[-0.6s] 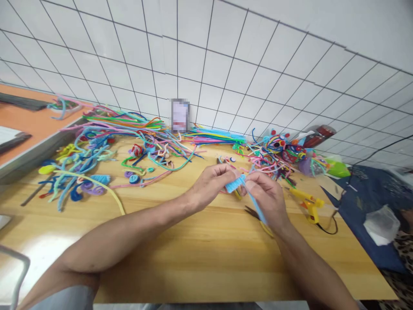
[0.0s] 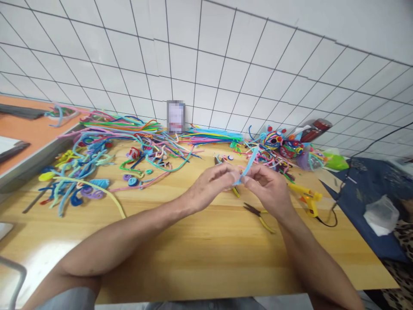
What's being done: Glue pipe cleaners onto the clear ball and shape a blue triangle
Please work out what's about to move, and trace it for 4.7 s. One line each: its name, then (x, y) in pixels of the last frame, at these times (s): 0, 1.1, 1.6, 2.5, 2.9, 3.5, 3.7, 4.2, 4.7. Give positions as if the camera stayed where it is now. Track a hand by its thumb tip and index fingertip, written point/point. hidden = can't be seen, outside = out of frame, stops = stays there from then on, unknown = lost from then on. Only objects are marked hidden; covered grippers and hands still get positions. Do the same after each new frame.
light blue pipe cleaner triangle: (239, 180) (231, 172) (231, 175) (234, 182) (234, 172) stops
left hand: (241, 176)/(242, 178) (237, 175)/(233, 177) (240, 169)/(235, 176) (242, 174)/(234, 174) (236, 167)/(227, 168) (236, 170)/(228, 172) (237, 170)/(226, 171) (237, 171)/(225, 168) (240, 173)/(227, 170)
right hand: (242, 178)/(245, 183) (243, 182)/(237, 180) (243, 184)/(237, 183) (245, 177)/(242, 179) (239, 177)/(245, 163) (235, 177)/(234, 166) (236, 177)/(238, 166) (235, 178)/(233, 170) (234, 179)/(233, 170)

